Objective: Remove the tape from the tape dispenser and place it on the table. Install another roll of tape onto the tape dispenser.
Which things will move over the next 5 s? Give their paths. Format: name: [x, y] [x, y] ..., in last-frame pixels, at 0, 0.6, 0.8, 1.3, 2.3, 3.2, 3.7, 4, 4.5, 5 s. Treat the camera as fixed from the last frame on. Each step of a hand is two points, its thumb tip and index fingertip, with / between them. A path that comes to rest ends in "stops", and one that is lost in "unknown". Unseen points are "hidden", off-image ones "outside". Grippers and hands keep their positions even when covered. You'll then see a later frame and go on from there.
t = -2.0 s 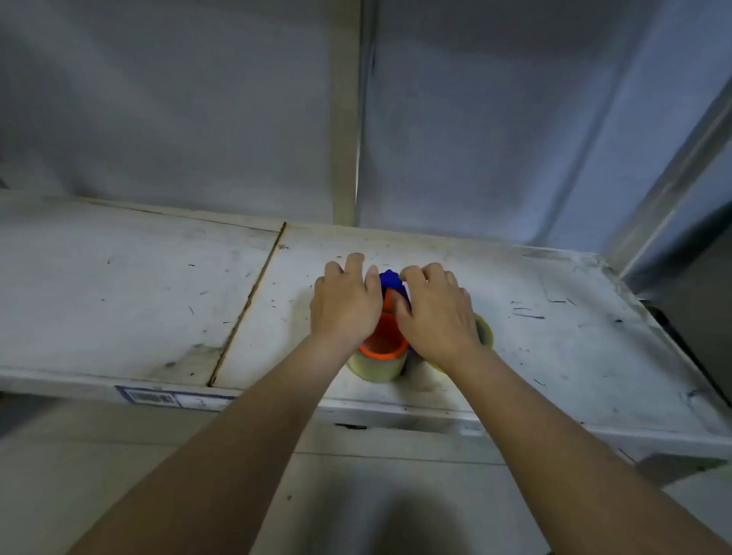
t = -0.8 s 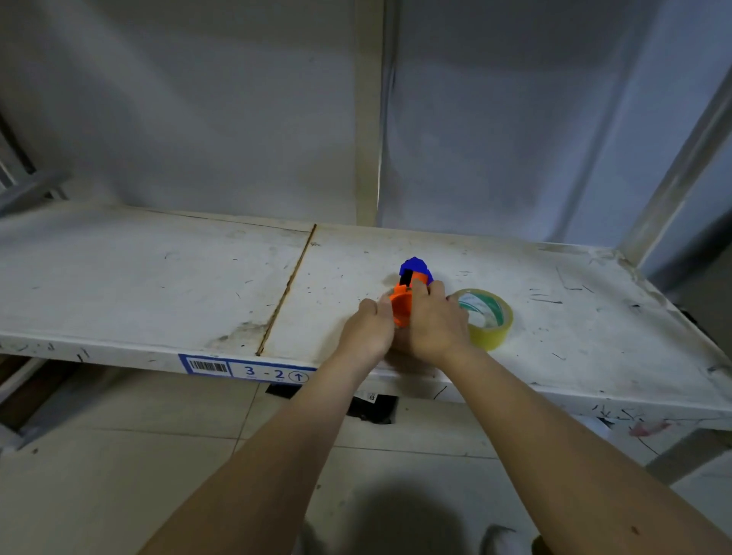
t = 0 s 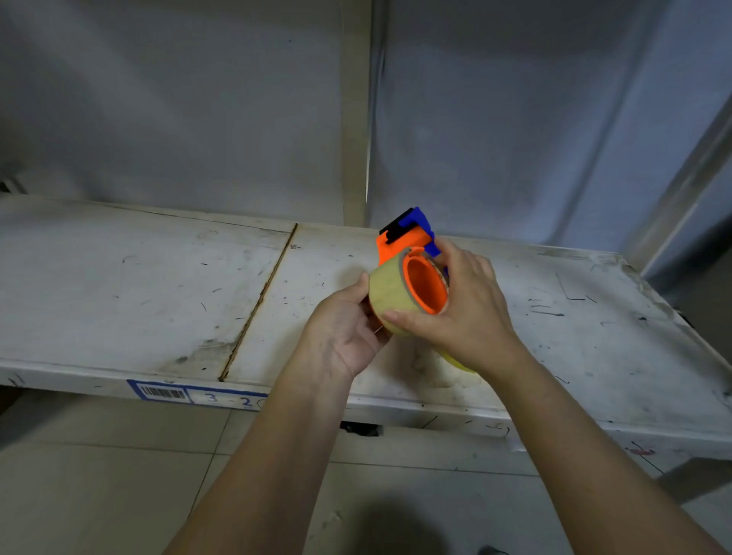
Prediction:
orange and blue tape dispenser: [412, 257] [418, 258] [410, 245] [416, 240] [409, 256] [390, 281] [401, 281] [396, 281] [390, 308] [402, 323]
pale tape roll with patterned core: [406, 291] [413, 290] [409, 286] [419, 275] [440, 269] [563, 312] [585, 324] stops
yellow tape roll with green core: [459, 359] [459, 359] [459, 359] [459, 359] [459, 359] [459, 359] [459, 359] [474, 332] [473, 317] [455, 279]
left hand: [367, 274]/[394, 280] [369, 277]/[391, 285] [360, 267]/[383, 282] [369, 269]/[396, 279] [366, 282]/[391, 291] [343, 292]/[342, 287] [350, 281]/[366, 283] [350, 276]/[353, 273] [354, 322]/[364, 313] [422, 265]/[405, 250]
right hand: [385, 312]/[423, 243] [389, 322]/[422, 247] [386, 315]/[420, 240] [392, 299]/[426, 241] [396, 297]/[441, 230] [517, 315]/[582, 296] [485, 292]/[500, 270] [493, 323]/[485, 300] [504, 310]/[490, 290] [472, 278]/[464, 263]

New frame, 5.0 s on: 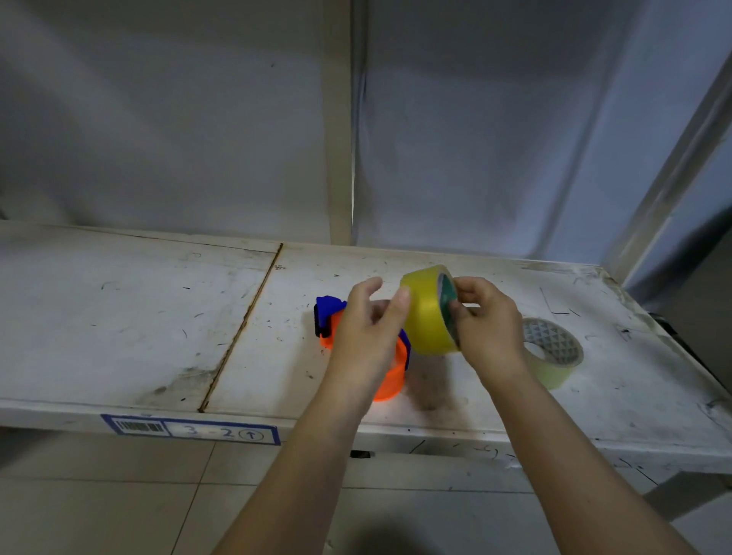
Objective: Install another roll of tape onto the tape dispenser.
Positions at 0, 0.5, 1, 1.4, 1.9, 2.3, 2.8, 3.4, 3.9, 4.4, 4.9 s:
orange and blue tape dispenser: [372, 349] [372, 349] [372, 349] [372, 349] [369, 350] [367, 351] [359, 329] [373, 324] [369, 302] [367, 300] [358, 294]
yellow tape roll with green core: [430, 309] [388, 325] [415, 328] [396, 333] [421, 335] [440, 328] [438, 333] [434, 347] [407, 344] [400, 343] [388, 339]
left hand: [403, 289]/[386, 273] [391, 281]/[404, 275] [413, 294]/[409, 262] [391, 290]/[401, 278] [346, 325]/[342, 338] [360, 356]/[358, 364] [355, 319]/[331, 313] [362, 286]/[327, 280] [340, 294]/[342, 271] [342, 297]/[345, 276] [340, 297]/[343, 279]
right hand: [455, 299]/[446, 284] [429, 290]/[420, 263] [429, 291]/[428, 295] [410, 280]/[412, 276] [422, 285]/[422, 274] [446, 275]/[440, 264] [446, 270]/[438, 258] [431, 287]/[426, 275] [408, 286]/[404, 276] [414, 274]/[416, 275] [427, 281]/[402, 266]

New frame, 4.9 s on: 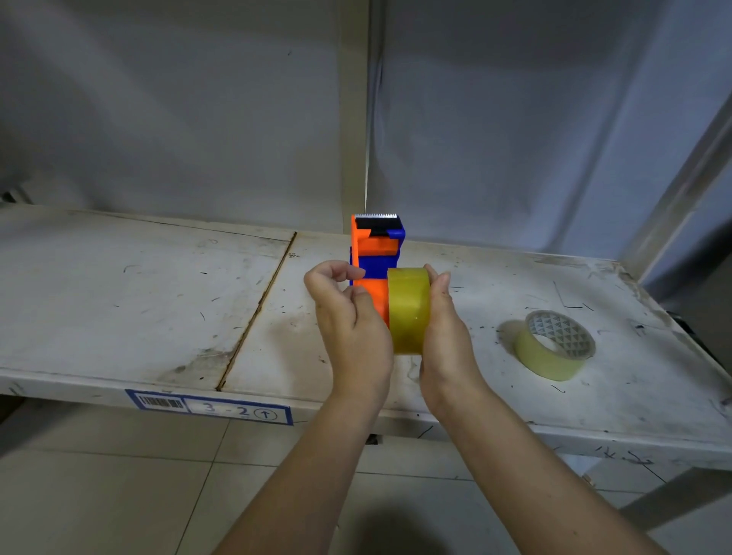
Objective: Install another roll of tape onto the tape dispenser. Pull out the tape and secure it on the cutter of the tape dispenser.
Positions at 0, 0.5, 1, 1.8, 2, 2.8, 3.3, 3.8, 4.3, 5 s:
orange and blue tape dispenser: [375, 275] [393, 257] [400, 274] [396, 284] [407, 282] [414, 312] [406, 376] [395, 384] [397, 373] [389, 377]
yellow tape roll with green core: [408, 310] [407, 306] [405, 322] [402, 335] [408, 338] [384, 357] [372, 377] [369, 381] [360, 381] [357, 378]
left hand: [354, 283]/[357, 265] [368, 254]/[390, 233] [333, 249]/[400, 268] [372, 255]/[395, 275] [383, 250]/[400, 267] [443, 348]/[386, 292] [436, 372]/[412, 298] [436, 396]/[412, 328] [405, 385]/[394, 318] [403, 389]/[394, 320]
right hand: [440, 270]/[415, 255] [429, 265]/[396, 269] [440, 274]/[409, 264] [399, 318]/[401, 316] [412, 304]/[415, 307] [419, 309]/[426, 321] [429, 323]/[427, 340] [415, 365]/[415, 370] [450, 342]/[449, 345] [401, 356]/[393, 359]

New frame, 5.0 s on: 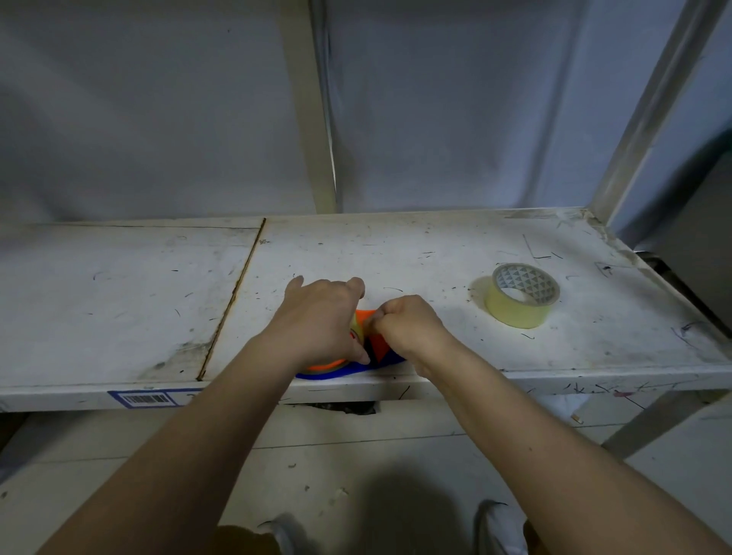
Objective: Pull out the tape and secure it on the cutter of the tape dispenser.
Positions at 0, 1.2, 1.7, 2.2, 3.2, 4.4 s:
orange and blue tape dispenser: [364, 346] [372, 343] [372, 344] [371, 342] [329, 341] [333, 336]
yellow tape roll with green core: [331, 350] [330, 350] [330, 351] [327, 349] [290, 332] [297, 332]
left hand: [376, 355]/[362, 291] [370, 355]/[357, 313] [372, 354]/[362, 314] [363, 357]/[354, 316] [335, 343]/[326, 316] [326, 346]/[332, 297]
right hand: [372, 324]/[366, 329] [376, 308]/[388, 325] [375, 303]/[377, 319] [383, 321]/[387, 327] [334, 311]/[331, 318] [372, 343]/[375, 344]

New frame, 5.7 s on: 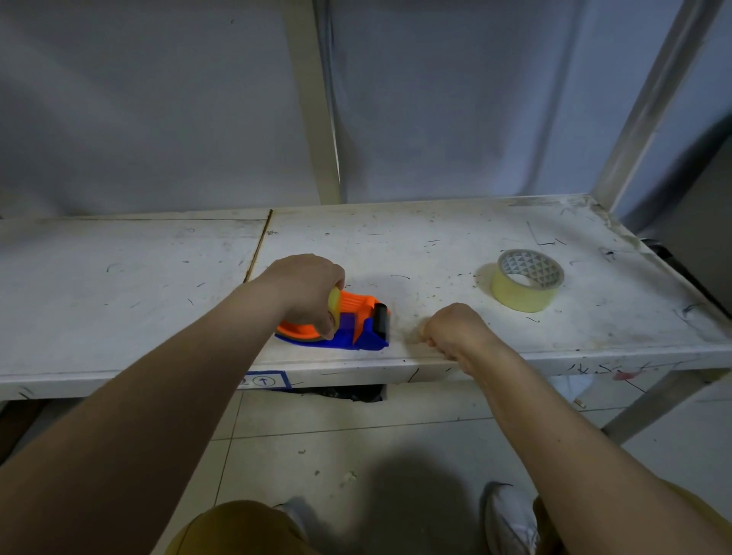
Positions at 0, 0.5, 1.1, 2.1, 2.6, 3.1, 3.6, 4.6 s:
orange and blue tape dispenser: [345, 322] [361, 304] [342, 289] [314, 290] [308, 287] [302, 285] stops
yellow tape roll with green core: [309, 318] [320, 308] [306, 307] [290, 310] [282, 311] stops
left hand: [336, 333]/[344, 286] [355, 317]/[351, 269] [355, 311]/[347, 237] [356, 300]/[350, 250] [344, 296]/[340, 246] [341, 285]/[332, 236] [345, 287]/[337, 237] [321, 269]/[321, 231]
right hand: [429, 338]/[431, 336] [432, 312]/[411, 316] [384, 284]/[376, 285] [381, 248]/[371, 253] [388, 246]/[380, 255] [373, 235]/[369, 251] [369, 259]/[370, 258] [340, 286]/[337, 242]

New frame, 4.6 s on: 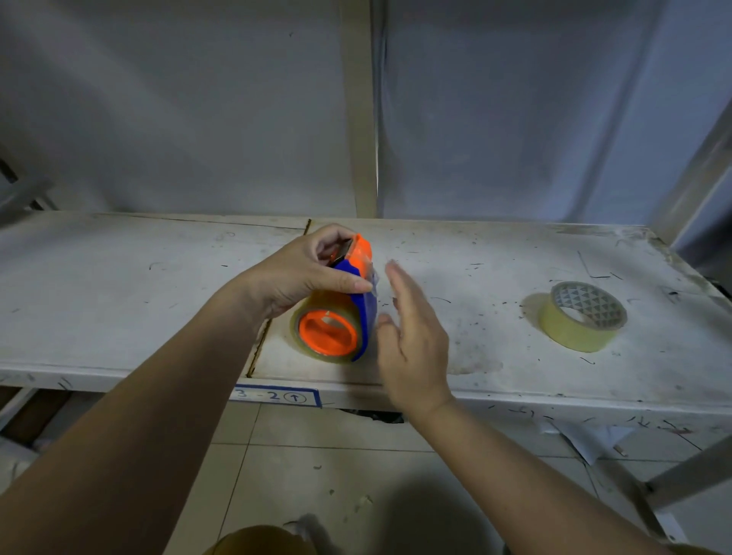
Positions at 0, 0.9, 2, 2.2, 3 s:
orange and blue tape dispenser: [347, 301] [347, 295] [384, 294] [393, 271] [453, 289]
yellow tape roll with green core: [327, 327] [333, 326] [368, 326] [393, 300] [448, 314]
left hand: [371, 291]/[370, 249] [384, 278]/[370, 243] [378, 317]/[354, 290] [385, 299]/[382, 304] [435, 285]/[413, 321]
right hand: [386, 309]/[386, 262] [346, 305]/[366, 256] [409, 275]/[435, 250] [412, 279]/[409, 272] [482, 305]/[484, 316]

